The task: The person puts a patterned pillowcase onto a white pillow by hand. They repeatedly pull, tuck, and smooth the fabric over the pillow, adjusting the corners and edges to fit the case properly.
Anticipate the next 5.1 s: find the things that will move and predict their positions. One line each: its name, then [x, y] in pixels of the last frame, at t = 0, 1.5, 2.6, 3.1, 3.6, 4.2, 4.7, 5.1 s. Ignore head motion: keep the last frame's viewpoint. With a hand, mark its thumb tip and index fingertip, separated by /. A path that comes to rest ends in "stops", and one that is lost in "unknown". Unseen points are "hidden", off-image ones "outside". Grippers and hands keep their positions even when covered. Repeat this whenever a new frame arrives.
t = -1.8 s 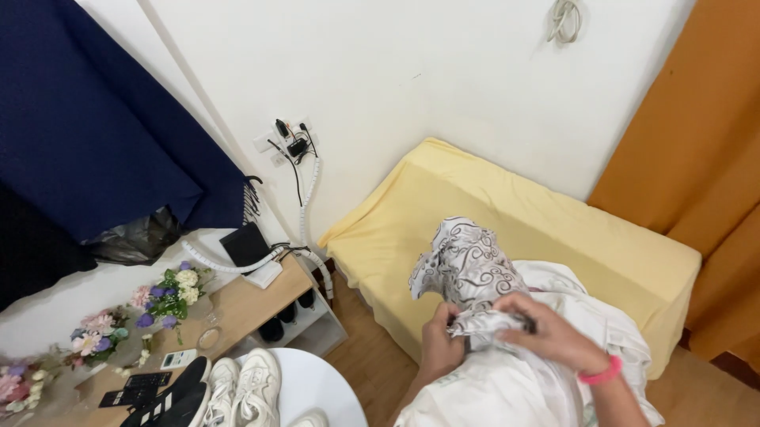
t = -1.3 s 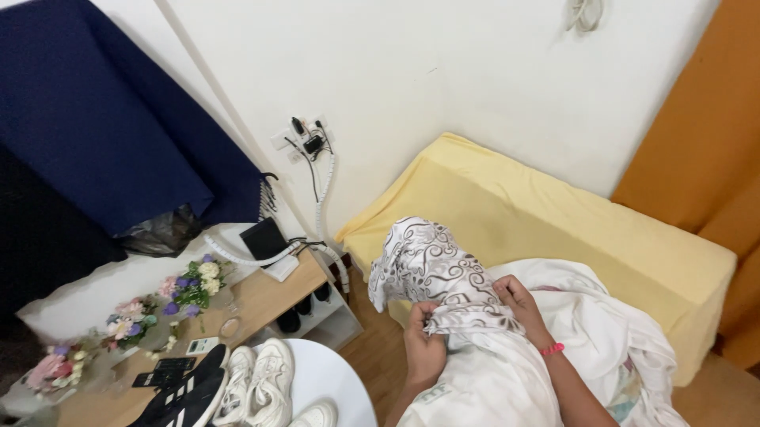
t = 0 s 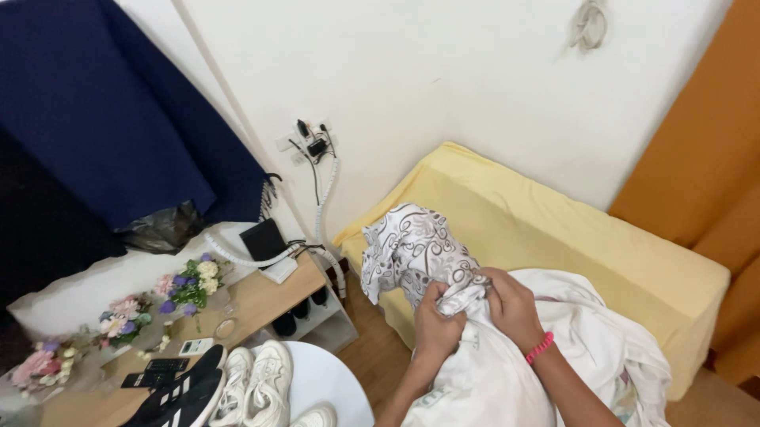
patterned pillowcase: [418, 255] [489, 258] [490, 261] [459, 270] [423, 278] [447, 266] [425, 255] [432, 261]
white pillow: [481, 374] [464, 388] [453, 389] [479, 391] [448, 380] [421, 404] [456, 388] [438, 370]
left hand: [460, 306]/[453, 295] [475, 307]/[455, 270] [432, 298]/[420, 292] [474, 320]/[479, 307] [421, 318]/[424, 305] [418, 321]/[406, 315] [436, 328]/[426, 327] [380, 304]/[376, 294]
right hand: [489, 289]/[481, 271] [476, 323]/[472, 312] [471, 333]/[459, 315] [507, 325]/[499, 302] [481, 315]/[483, 301] [422, 340]/[419, 326] [508, 321]/[514, 309] [512, 297]/[507, 290]

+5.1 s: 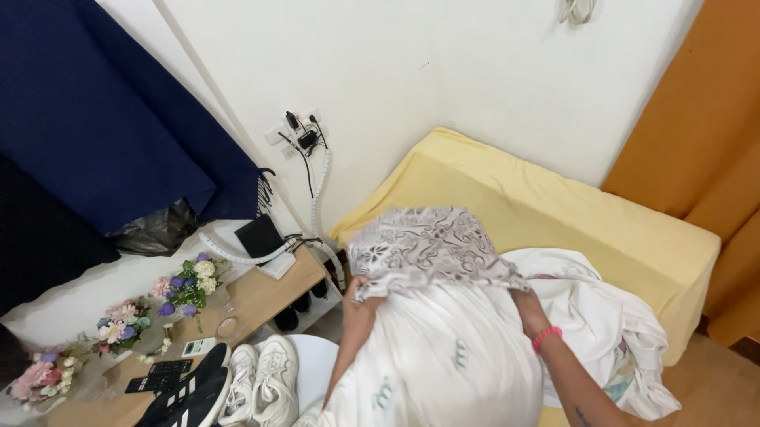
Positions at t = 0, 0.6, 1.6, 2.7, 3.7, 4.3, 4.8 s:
patterned pillowcase: [430, 251] [452, 285] [469, 262] [461, 264] [455, 251] [447, 261] [431, 253]
white pillow: [442, 358] [460, 361] [463, 382] [454, 376] [461, 368] [462, 372] [458, 366]
left hand: [382, 297]/[377, 287] [385, 328]/[381, 319] [430, 292]/[423, 299] [443, 304]/[436, 290] [445, 287]/[426, 249] [437, 290]/[435, 277] [439, 286]/[415, 263]
right hand: [509, 283]/[504, 276] [518, 274]/[508, 268] [454, 326]/[449, 318] [451, 318]/[445, 303] [455, 278]/[448, 263] [460, 310]/[459, 278] [463, 284]/[454, 265]

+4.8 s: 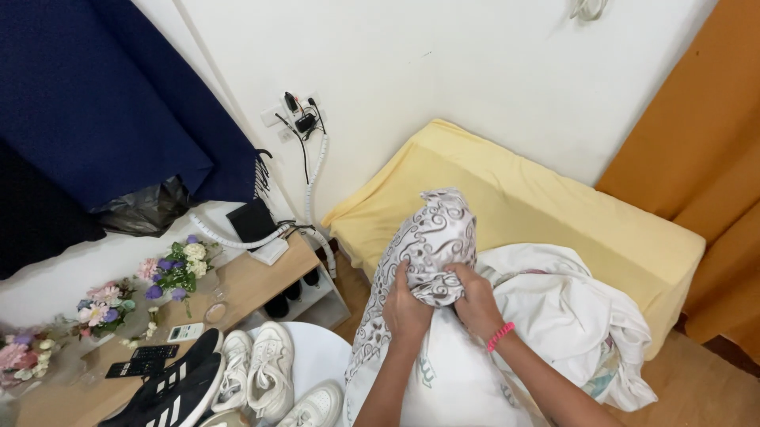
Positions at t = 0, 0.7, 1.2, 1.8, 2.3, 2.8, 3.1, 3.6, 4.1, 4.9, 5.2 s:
patterned pillowcase: [425, 255] [444, 258] [458, 253] [438, 245] [458, 253] [444, 258] [430, 259] [451, 274] [414, 254] [370, 287] [404, 280]
white pillow: [449, 374] [450, 380] [440, 379] [448, 371] [444, 381] [453, 384] [449, 382] [442, 388] [464, 378] [446, 402] [427, 404]
left hand: [432, 290]/[408, 265] [426, 295]/[424, 284] [427, 275]/[415, 261] [433, 278]/[416, 269] [415, 272]/[408, 259] [436, 293]/[428, 296] [439, 297]/[431, 301] [413, 296]/[403, 284] [456, 289]/[452, 279] [455, 325]/[446, 302] [405, 331]/[401, 318]
right hand: [457, 288]/[448, 269] [461, 314]/[450, 288] [448, 317]/[433, 290] [465, 285]/[454, 257] [431, 318]/[429, 294] [454, 315]/[453, 267] [464, 310]/[452, 274] [436, 334]/[428, 316] [458, 271]/[465, 239] [439, 290]/[432, 284] [430, 343]/[413, 322]

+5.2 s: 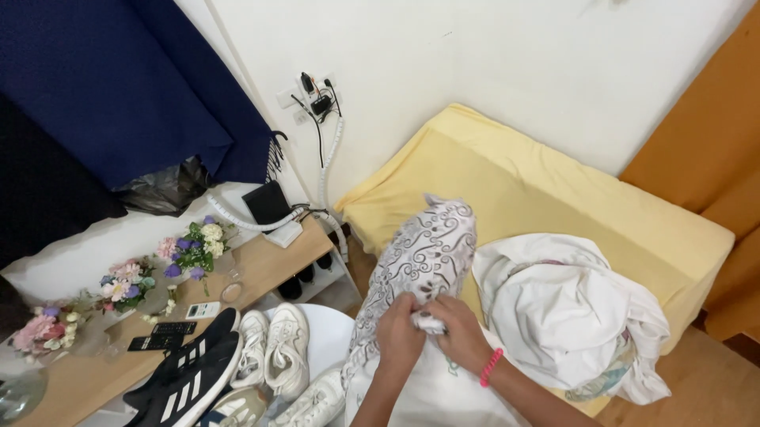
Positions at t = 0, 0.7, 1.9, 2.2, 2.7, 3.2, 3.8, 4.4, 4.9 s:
patterned pillowcase: [418, 267] [446, 283] [416, 267] [418, 276] [466, 279] [453, 282] [418, 302] [455, 287] [534, 276]
white pillow: [437, 389] [450, 376] [464, 363] [479, 381] [455, 385] [487, 383] [483, 396] [503, 399] [504, 399]
left hand: [417, 318]/[413, 304] [397, 315]/[395, 303] [437, 274]/[440, 267] [484, 309]/[489, 300] [441, 344]/[444, 337] [477, 296]/[474, 308] [486, 321]/[480, 320] [506, 346]/[461, 301] [476, 306]/[475, 305]
right hand: [442, 330]/[426, 309] [492, 314]/[487, 295] [495, 288]/[487, 276] [491, 303]/[481, 288] [493, 306]/[480, 299] [532, 301]/[522, 296] [472, 327]/[472, 290] [493, 318]/[491, 310] [508, 359]/[501, 341]

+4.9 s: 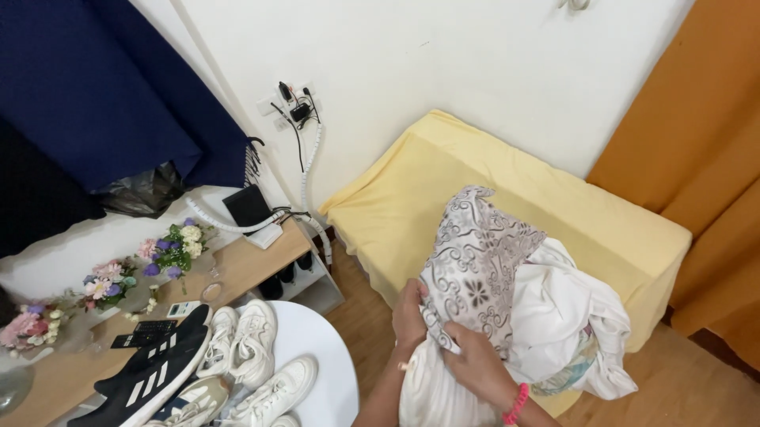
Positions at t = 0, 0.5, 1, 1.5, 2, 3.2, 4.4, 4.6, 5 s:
patterned pillowcase: [477, 267] [443, 280] [376, 273] [286, 295] [280, 310] [221, 314] [214, 350] [234, 344] [274, 370]
white pillow: [442, 389] [469, 376] [385, 364] [292, 399] [271, 426] outside outside stops
round white table: [283, 370] [283, 370] [283, 370] [283, 370] [283, 370] [283, 370] [283, 370] [283, 370] [342, 390]
left hand: [424, 297]/[423, 297] [458, 316]/[449, 320] [329, 278]/[328, 281] [207, 358]/[210, 344] [308, 373]/[298, 311] [219, 355]/[214, 329] [108, 363]/[87, 354] [173, 367]/[168, 349] outside
right hand: [444, 349]/[439, 331] [488, 316]/[497, 308] [437, 315]/[433, 306] [352, 363]/[350, 334] [328, 372]/[323, 351] [313, 384]/[333, 356] [201, 351]/[213, 312] [198, 366]/[208, 329] [308, 321]/[340, 302]

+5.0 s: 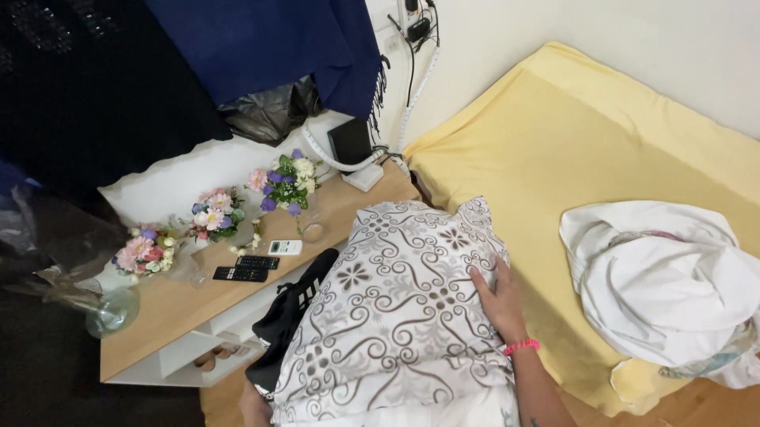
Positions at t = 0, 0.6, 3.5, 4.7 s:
patterned pillowcase: [398, 311] [430, 281] [430, 281] [571, 276]
white pillow: [404, 418] [404, 418] [404, 418] [516, 391]
round white table: [526, 360] [534, 369] [612, 371] [419, 395]
left hand: [245, 361]/[257, 377] [238, 322]/[219, 317] outside/[699, 386] [608, 356]/[622, 318]
right hand: [473, 273]/[500, 257] [520, 304]/[529, 300] [594, 343]/[593, 342] [676, 313]/[671, 291]

